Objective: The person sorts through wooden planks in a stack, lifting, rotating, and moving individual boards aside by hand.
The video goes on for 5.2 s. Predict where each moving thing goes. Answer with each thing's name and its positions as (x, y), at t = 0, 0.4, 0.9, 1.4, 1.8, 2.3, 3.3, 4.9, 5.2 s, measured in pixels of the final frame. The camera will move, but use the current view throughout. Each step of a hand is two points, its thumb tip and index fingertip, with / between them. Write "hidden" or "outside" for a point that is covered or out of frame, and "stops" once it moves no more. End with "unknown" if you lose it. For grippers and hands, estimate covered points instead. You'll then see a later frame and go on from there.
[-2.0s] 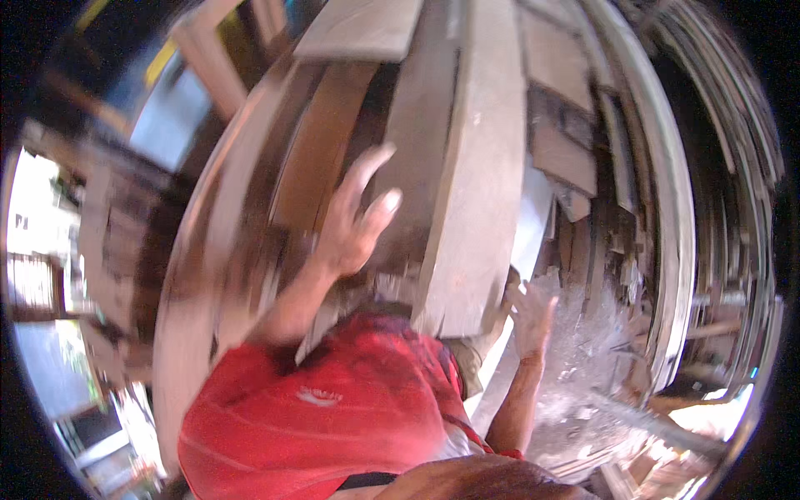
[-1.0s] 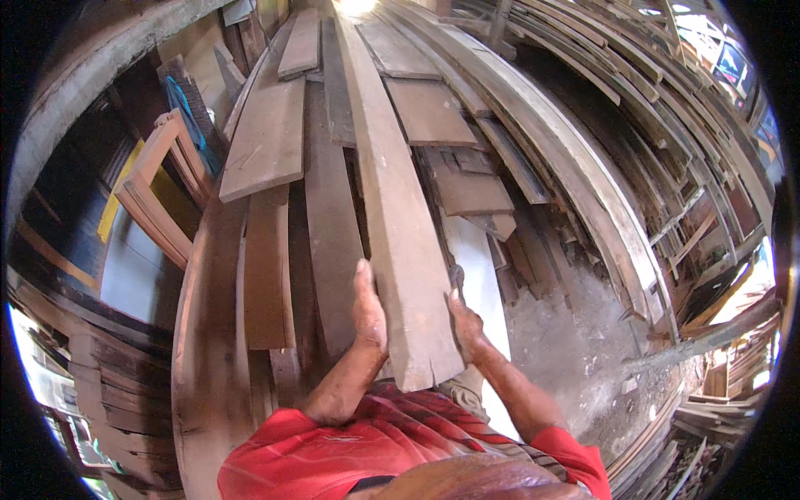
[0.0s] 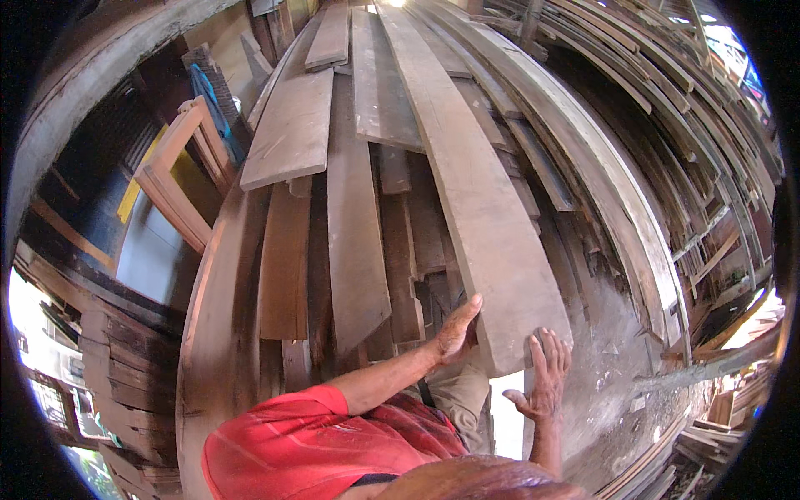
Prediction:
long pale wooden plank: (465, 175) (486, 181) (484, 163) (484, 135) (513, 145) (510, 153) (486, 115) (475, 117) (475, 117)
left hand: (474, 294)/(496, 297) (481, 319)/(469, 285) (491, 345)/(508, 310) (540, 325)/(559, 288) (577, 260)/(576, 217) (470, 285)/(458, 275) (533, 202)/(517, 200) (308, 308)/(294, 301) (342, 304)/(323, 278)
right hand: (504, 383)/(536, 337) (531, 353)/(547, 327) (546, 344)/(557, 333) (566, 346)/(585, 333) (581, 360)/(580, 356) (595, 341)/(587, 333) (602, 324)/(599, 331) (539, 295)/(536, 299) (519, 287)/(521, 290)

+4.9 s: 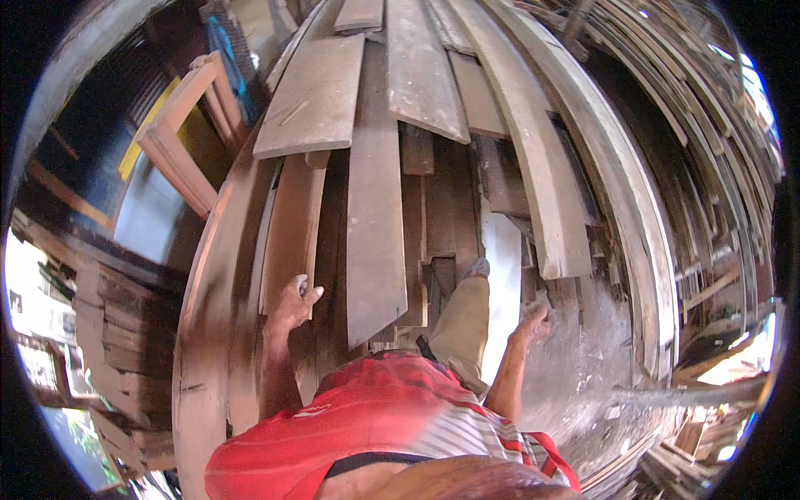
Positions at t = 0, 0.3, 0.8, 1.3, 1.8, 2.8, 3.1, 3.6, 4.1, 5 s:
left hand: (319, 290)/(303, 278) (355, 291)/(338, 260) (371, 314)/(349, 286) (323, 300)/(297, 290) (313, 313)/(289, 295) (303, 306)/(290, 299) (310, 282)/(299, 278) (334, 251)/(331, 251) (369, 260)/(357, 259) (359, 216)/(322, 197)
right hand: (549, 306)/(545, 307) (533, 295)/(532, 296) (464, 375)/(468, 378) (488, 358)/(492, 361) (513, 352)/(514, 353) (477, 370)/(479, 371) (472, 371)/(473, 372) (486, 346)/(491, 342) (528, 244)/(533, 242) (551, 150)/(573, 145)

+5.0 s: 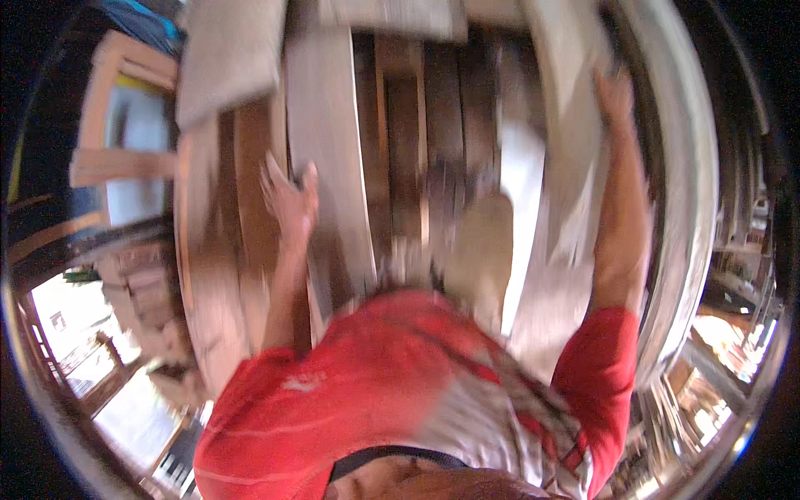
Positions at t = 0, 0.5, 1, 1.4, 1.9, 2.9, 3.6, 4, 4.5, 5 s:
left hand: (308, 176)/(260, 165) (296, 230)/(280, 238) (299, 252)/(294, 256) (299, 250)/(289, 252) (294, 233)/(287, 246) (276, 241)/(266, 253) (237, 62)/(223, 61) stops
right hand: (579, 52)/(610, 49) (558, 44)/(588, 40) (564, 85)/(591, 96) (562, 81)/(588, 92) (572, 69)/(597, 79) (590, 101)/(602, 113) outside outside outside outside

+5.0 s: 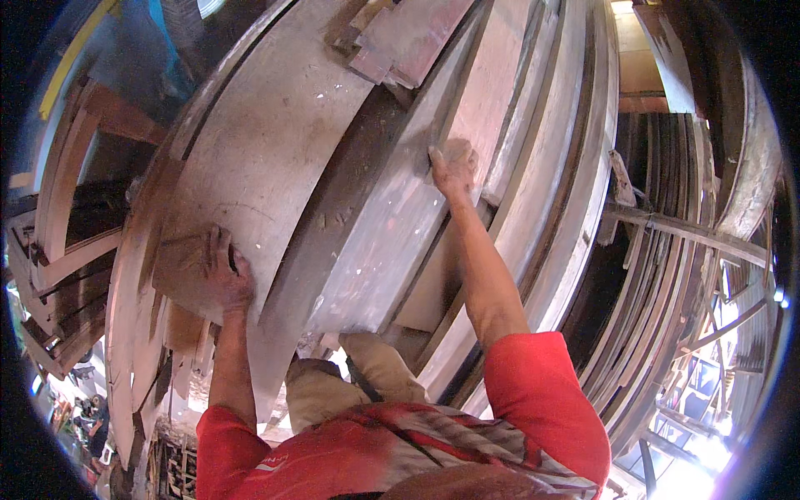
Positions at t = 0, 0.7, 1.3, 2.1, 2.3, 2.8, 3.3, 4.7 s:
short pinkish-brown board: (488, 81) (506, 68) (492, 110) (510, 67) (502, 54) (491, 65) stops
red-stained notched board: (415, 35) (415, 35) (415, 35) (415, 35) (415, 35) outside (539, 22) (531, 104)
right hand: (430, 151)/(474, 141) (460, 157)/(481, 134) (472, 208)/(460, 215) (481, 138)/(481, 136) (457, 119)/(457, 125) (384, 59)/(384, 66) (530, 178)/(523, 173) (509, 242)/(512, 246)

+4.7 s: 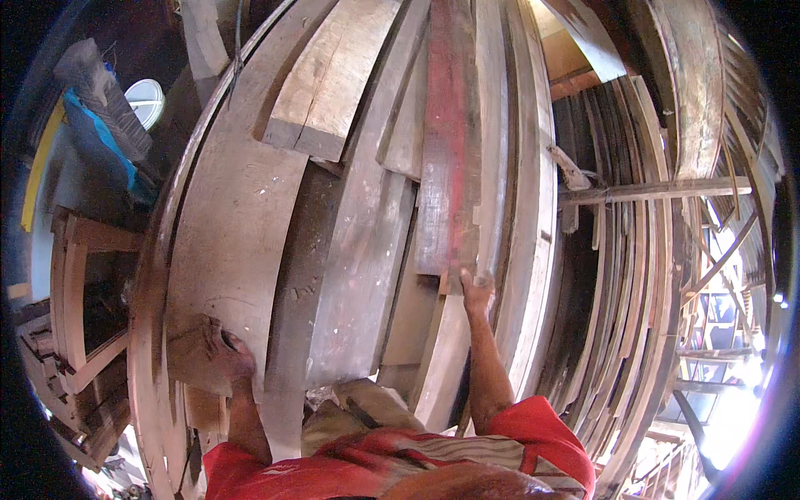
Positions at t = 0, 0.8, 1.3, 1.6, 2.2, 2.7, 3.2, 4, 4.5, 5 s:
red-stained notched board: (448, 144) (438, 116) (433, 135) (428, 101) (382, 92) stops
thick pale cracked timber block: (331, 75) (331, 75) (331, 75) (331, 75) (335, 78) (407, 81) (437, 92) (434, 97) (434, 97) (428, 88)
right hand: (466, 268)/(473, 269) (418, 278)/(459, 265) (414, 262)/(448, 250) (416, 162)/(443, 153) (266, 140)/(259, 127) (391, 136)/(386, 115) (420, 187)/(430, 153) (403, 280)/(407, 272) (384, 240)/(395, 220) (396, 152)/(393, 143)

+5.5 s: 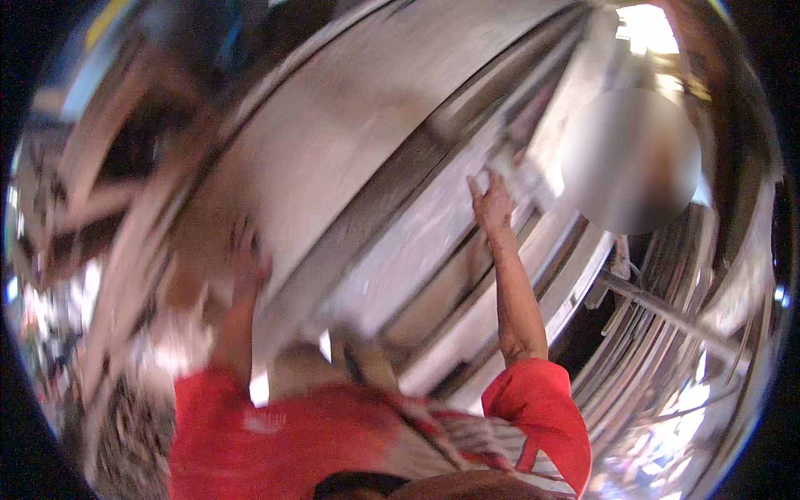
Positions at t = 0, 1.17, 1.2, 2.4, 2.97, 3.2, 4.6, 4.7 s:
left hand: (263, 242)/(254, 217) (238, 344)/(230, 332) (238, 343)/(230, 332) (230, 332)/(218, 325) (227, 329)/(217, 325) (223, 327)/(216, 327) (223, 333)/(211, 320) (229, 338)/(215, 321)
right hand: (474, 181)/(493, 169) (322, 259)/(344, 247) (321, 259)/(343, 248) (320, 264)/(339, 250) (379, 393)/(410, 394) (376, 394)/(406, 392) (381, 388)/(405, 389) (383, 387)/(407, 388)

